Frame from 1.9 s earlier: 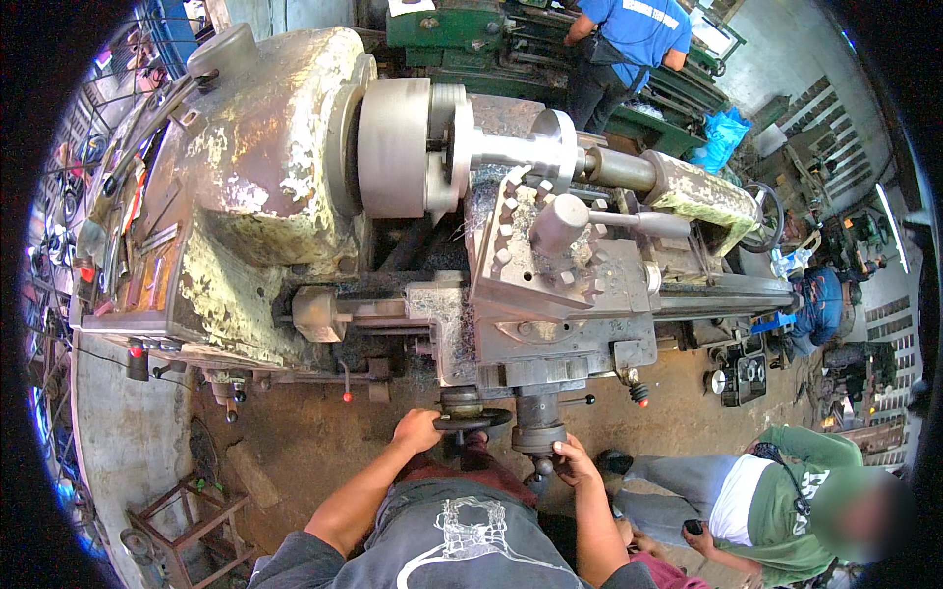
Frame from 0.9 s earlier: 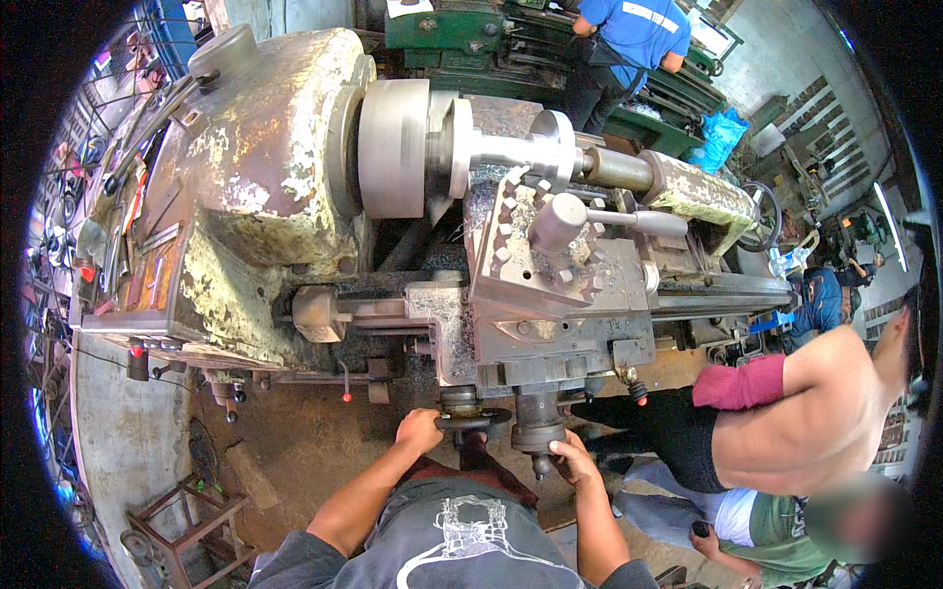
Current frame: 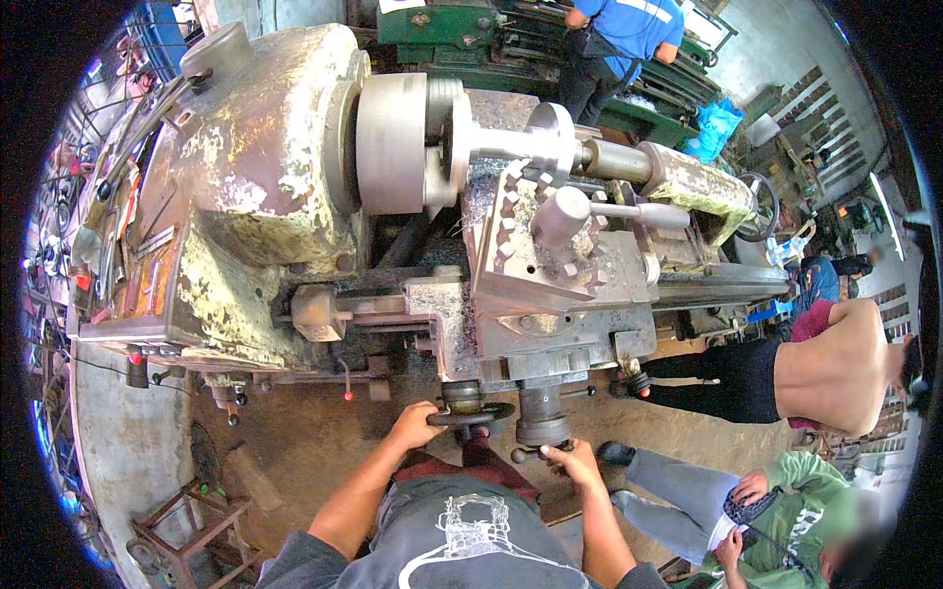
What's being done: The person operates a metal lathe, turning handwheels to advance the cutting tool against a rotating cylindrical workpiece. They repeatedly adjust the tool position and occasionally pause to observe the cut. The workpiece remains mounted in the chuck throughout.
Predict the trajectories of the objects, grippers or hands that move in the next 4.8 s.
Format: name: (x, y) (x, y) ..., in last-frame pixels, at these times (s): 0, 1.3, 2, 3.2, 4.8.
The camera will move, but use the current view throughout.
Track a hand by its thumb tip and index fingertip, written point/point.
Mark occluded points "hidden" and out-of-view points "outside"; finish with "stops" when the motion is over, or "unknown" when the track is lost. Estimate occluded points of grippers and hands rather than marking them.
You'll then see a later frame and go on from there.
left hand: (443, 428)/(438, 415) (361, 391)/(357, 388) (361, 398)/(354, 397) (367, 408)/(338, 393) (393, 427)/(383, 422)
right hand: (545, 454)/(552, 454) (529, 466)/(539, 471) (628, 435)/(635, 422) (642, 374)/(649, 365) (645, 351)/(652, 351)

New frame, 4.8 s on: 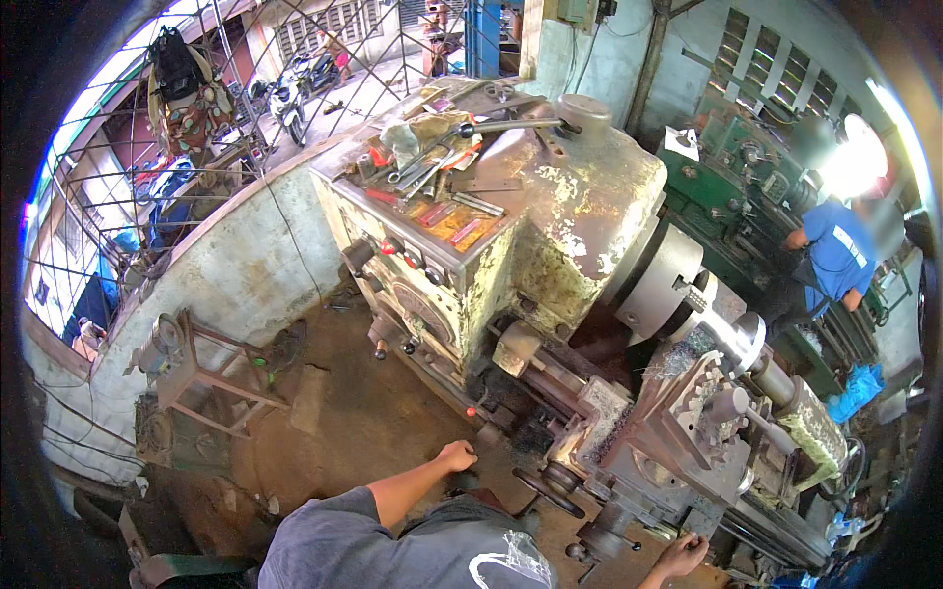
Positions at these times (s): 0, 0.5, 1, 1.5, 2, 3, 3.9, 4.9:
cross-slide crank with metal dial: (598, 545) (598, 545) (599, 531) (597, 524) (593, 531) (593, 540) stops
spindle lever with red knob: (473, 412) (467, 404) (465, 394) (467, 400) (468, 402) (471, 406) stops
left hand: (477, 459)/(471, 450) (476, 417)/(464, 404) (467, 398)/(468, 400) (468, 402)/(469, 402) (466, 406)/(466, 404) (468, 424)/(465, 408) (449, 470)/(445, 464) (725, 308)/(729, 306)
right hand: (696, 535)/(701, 538) (640, 550)/(651, 550) (570, 532)/(611, 541) (594, 535)/(618, 537) (673, 534)/(695, 539) (567, 546)/(621, 556) (586, 555)/(616, 559) (696, 530)/(696, 532)

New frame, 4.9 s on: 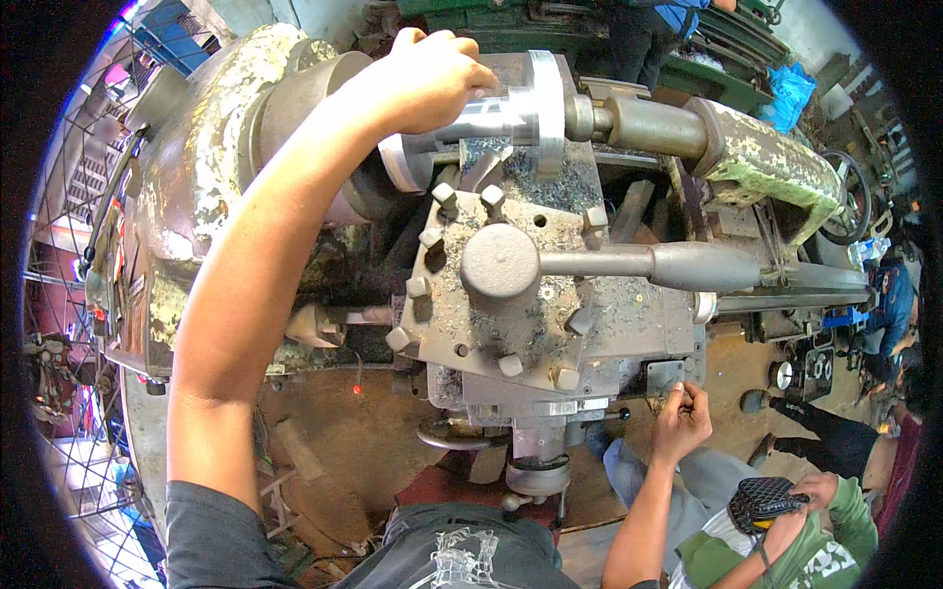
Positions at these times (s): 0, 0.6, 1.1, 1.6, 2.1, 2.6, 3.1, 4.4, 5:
left hand: (472, 89)/(486, 80) (457, 106)/(490, 98) (449, 109)/(490, 97) (406, 106)/(425, 99) (414, 125)/(405, 122) (442, 124)/(486, 92) (444, 133)/(487, 101) (481, 130)/(511, 97) (370, 148)/(389, 86)
right hand: (681, 386)/(684, 387) (680, 388)/(683, 388) (680, 387)/(681, 386) (674, 387)/(679, 387) (672, 388)/(677, 387) (671, 387)/(675, 386) (669, 386)/(674, 385) (683, 375)/(686, 376) (666, 370)/(670, 370)

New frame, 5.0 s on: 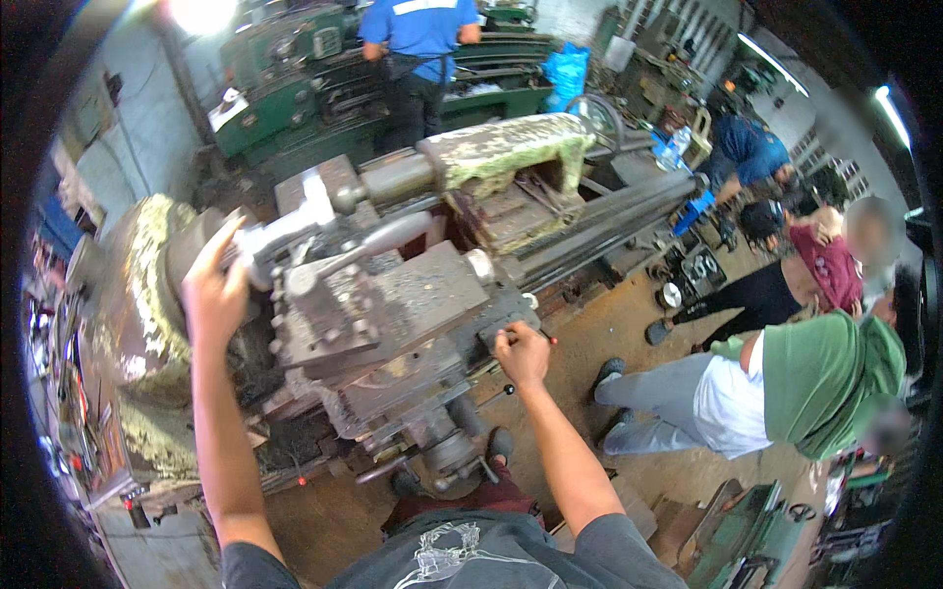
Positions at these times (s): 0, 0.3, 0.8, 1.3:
left hand: (235, 263)/(235, 226) (267, 439)/(254, 415) (455, 481)/(460, 483) (598, 470)/(598, 454)
right hand: (504, 332)/(508, 331) (556, 258)/(552, 265) (551, 358)/(554, 361) (592, 540)/(588, 545)

